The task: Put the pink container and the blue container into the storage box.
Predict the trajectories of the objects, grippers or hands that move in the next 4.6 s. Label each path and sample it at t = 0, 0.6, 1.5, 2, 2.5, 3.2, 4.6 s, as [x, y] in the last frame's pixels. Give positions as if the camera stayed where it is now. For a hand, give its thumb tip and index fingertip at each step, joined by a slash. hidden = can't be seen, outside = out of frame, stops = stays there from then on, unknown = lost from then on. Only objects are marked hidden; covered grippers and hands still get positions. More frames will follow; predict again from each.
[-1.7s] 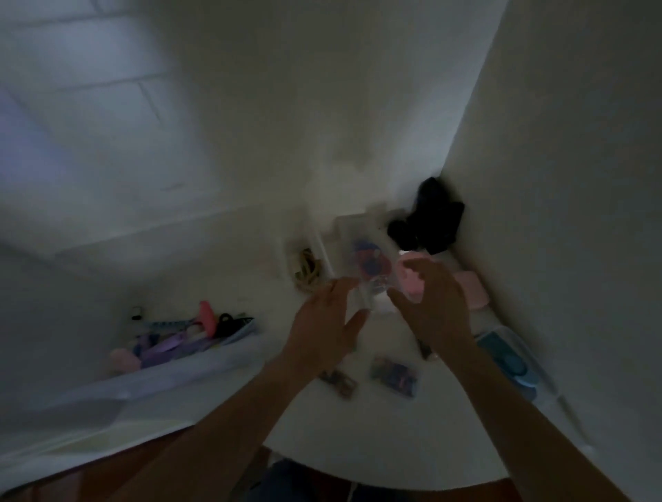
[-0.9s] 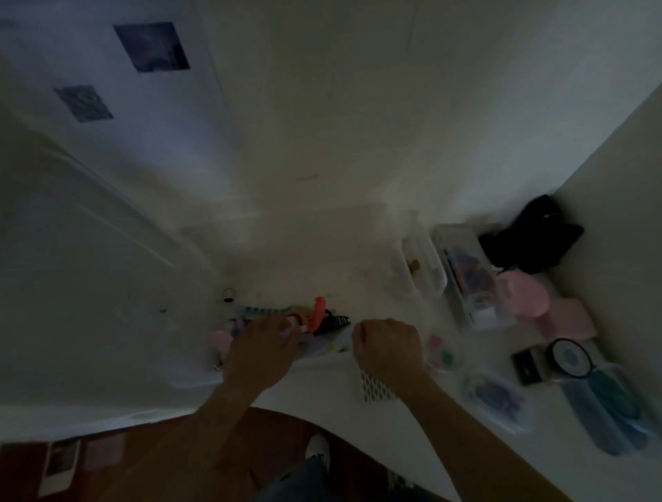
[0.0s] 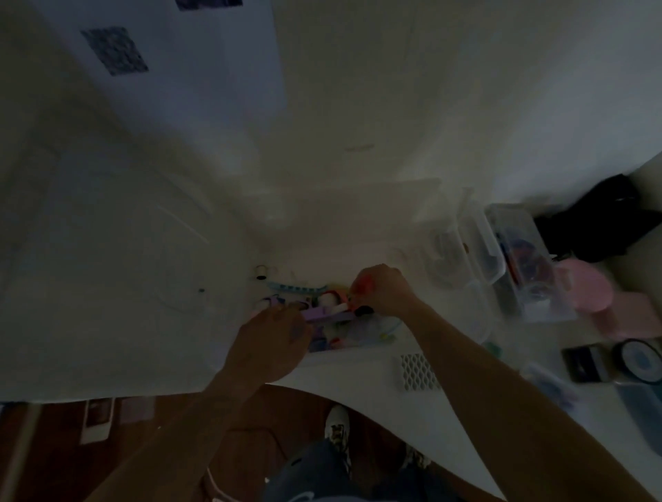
red lint roller: [346, 296] [377, 282] [468, 279] [550, 270] outside [642, 446] hidden
green dustpan and brush set: hidden [378, 303] [410, 308] [414, 263] [608, 447] [562, 464] hidden
black hair claw clip: [363, 309] [363, 309] [363, 309] [363, 309] [363, 309] [363, 309] [398, 263]
small green clip: hidden hidden hidden hidden [407, 289] [407, 289] [383, 290]
left hand: [310, 325]/[305, 321] [337, 305]/[323, 281] [419, 293]/[405, 285] [366, 256]/[360, 256] [547, 424]/[544, 425] [533, 454]/[524, 442] [354, 306]/[345, 317]
right hand: [353, 298]/[355, 293] [385, 273]/[392, 272] [491, 284]/[499, 280] [602, 296]/[593, 296] outside outside/[661, 477] [388, 295]/[383, 276]

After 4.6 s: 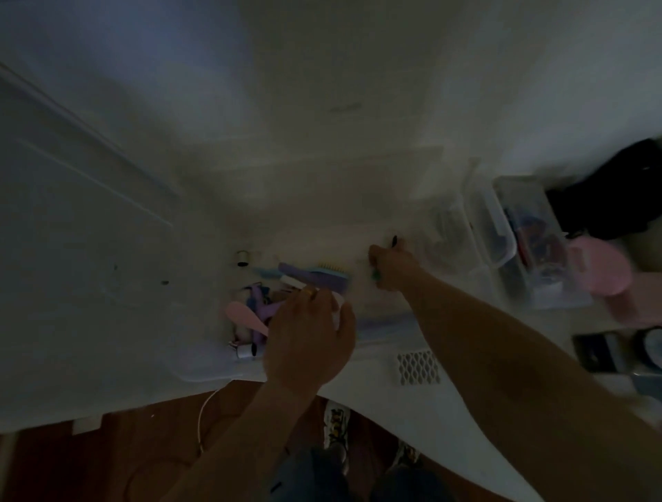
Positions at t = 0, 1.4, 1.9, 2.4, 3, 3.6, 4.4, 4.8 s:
black hair claw clip: [393, 244] [533, 243] [533, 243] hidden hidden hidden hidden hidden
small green clip: [376, 275] [593, 373] [523, 345] hidden hidden hidden [502, 340] [502, 340]
long light-blue cleaning brush: [284, 273] [284, 273] [284, 273] [284, 273] [300, 275] [408, 281] [434, 406] [422, 391]
purple and white scrub brush: [313, 277] [313, 277] [313, 277] [313, 277] [316, 266] [472, 353] [523, 424] [453, 445]
left hand: [341, 299]/[332, 310] [520, 344]/[508, 331] [523, 383]/[531, 375] [263, 319]/[250, 287] [266, 317]/[256, 283] [417, 279]/[429, 282] [442, 411]/[442, 410] [418, 412]/[425, 418]
right hand: [383, 281]/[377, 259] [617, 392]/[625, 375] [557, 368]/[566, 344] [365, 311]/[364, 282] [328, 291]/[329, 268] [443, 336]/[417, 328] [513, 455]/[518, 449] [485, 462]/[462, 438]

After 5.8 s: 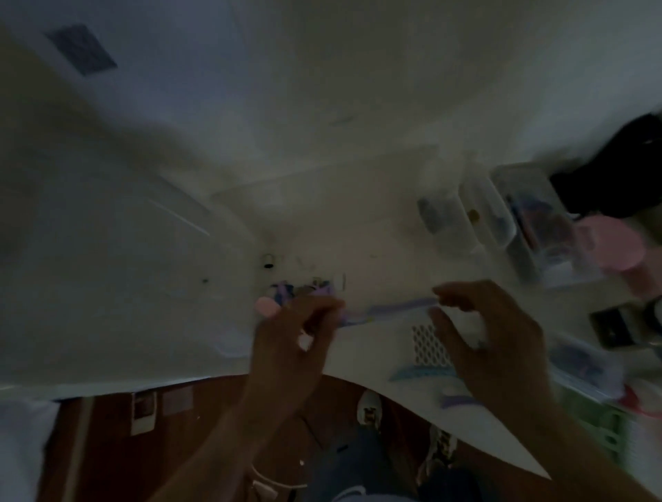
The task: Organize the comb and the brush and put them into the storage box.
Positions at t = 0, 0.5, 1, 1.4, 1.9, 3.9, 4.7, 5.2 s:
purple lint roller with white roll: [316, 289] [301, 300] [307, 287] [367, 253] [425, 237] [447, 343] stops
purple lint roller with brown roll: [320, 313] [320, 313] [320, 313] [329, 311] [338, 304] [392, 358] stops
small pink hairbrush: [269, 306] [269, 306] [299, 266] [376, 231] [466, 231] [478, 341] [474, 363] [512, 367]
left hand: [332, 311]/[339, 303] [286, 333]/[299, 290] [289, 274]/[287, 258] [320, 329]/[329, 289] [330, 317]/[328, 294] [400, 366]/[403, 364] [395, 357]/[402, 376] [388, 362]/[377, 369]
right hand: [439, 308]/[440, 293] [306, 332]/[303, 301] [331, 283]/[331, 269] [389, 270]/[400, 262] [446, 269]/[466, 279] [464, 362]/[464, 356] [484, 359]/[488, 359] [520, 343]/[519, 353]

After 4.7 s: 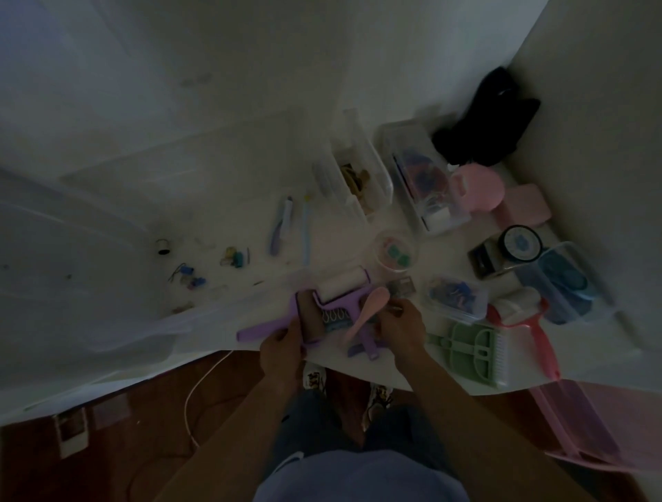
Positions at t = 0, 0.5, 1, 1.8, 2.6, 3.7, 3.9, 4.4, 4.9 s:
small pink hairbrush: [368, 311] [399, 308] [403, 357] [406, 351] [414, 350] stops
small clear box of colorful binder clips: [456, 297] [456, 297] [456, 297] [456, 297] [455, 298] [251, 239] [192, 248] [107, 228] [126, 242]
left hand: [297, 319]/[304, 335] [290, 325]/[283, 334] [367, 347]/[359, 348] [394, 370]/[389, 360] [435, 313]/[455, 259] [249, 277]/[176, 207] [185, 283]/[84, 214] [107, 266]/outside [124, 272]/[21, 210]
right hand: [375, 305]/[380, 305] [402, 285]/[402, 295] [413, 363]/[416, 366] [447, 355]/[450, 358] [480, 298]/[483, 295] [249, 194]/[251, 180] [182, 204]/[174, 191] [222, 239]/[210, 235] [247, 295]/[253, 285]

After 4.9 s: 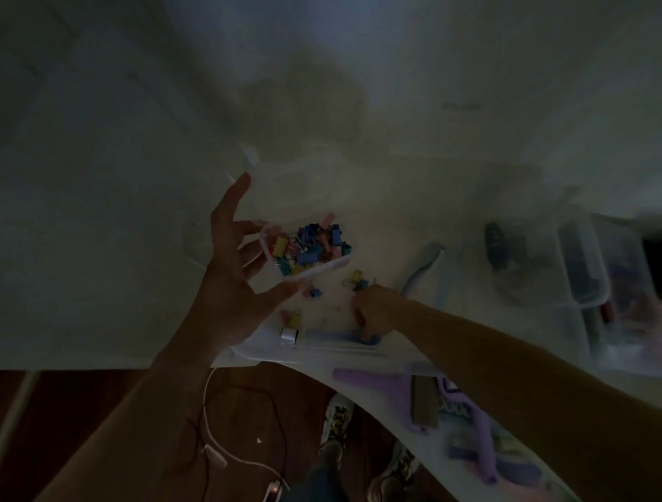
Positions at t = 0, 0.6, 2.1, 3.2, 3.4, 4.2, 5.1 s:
small clear box of colorful binder clips: [307, 246] [352, 266] outside [624, 433] stops
small blue hairbrush: [346, 335] [376, 208] outside outside stops
clear zip pouch with blue seal holding a brush and comb: [428, 273] [428, 273] [428, 273] [428, 273] [428, 273] [443, 258] [522, 272]
left hand: [306, 287]/[252, 185] [351, 302]/[304, 196] outside [623, 469]/[639, 447] [550, 383]/[556, 373] [390, 309]/[384, 293] [478, 255]/[491, 223]
right hand: [365, 335]/[375, 328] [397, 249]/[400, 240] outside unknown

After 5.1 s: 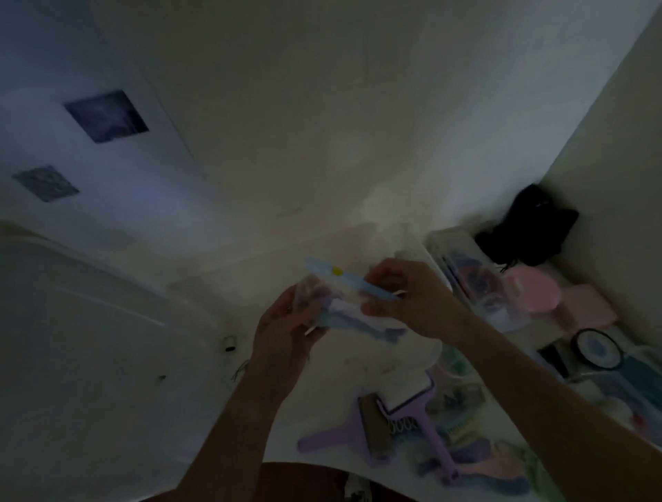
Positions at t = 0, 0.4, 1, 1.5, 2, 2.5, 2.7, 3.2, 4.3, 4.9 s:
small pink hairbrush: [494, 465] [494, 465] [494, 465] [494, 465] [494, 465] [494, 465] [494, 465] [463, 476] outside outside
small blue hairbrush: [505, 484] [505, 484] [505, 484] [505, 484] [505, 484] [505, 484] [505, 484] [465, 489] hidden outside
clear zip pouch with blue seal holding a brush and comb: [349, 304] [420, 311] [589, 412] [658, 432] [602, 471] [513, 488] outside [433, 496] [431, 467] [507, 434]
left hand: [319, 305]/[321, 281] [378, 286]/[382, 277] [521, 379]/[526, 368] [568, 406]/[571, 394] [613, 463]/[607, 458] outside outside outside outside/[417, 475] [486, 490]/[484, 421]
right hand: [363, 311]/[367, 291] [424, 322]/[423, 281] [591, 374]/[589, 367] outside [620, 409]/[637, 426] outside outside/[526, 477] [490, 481]/[482, 467] outside [507, 473]/[489, 478]

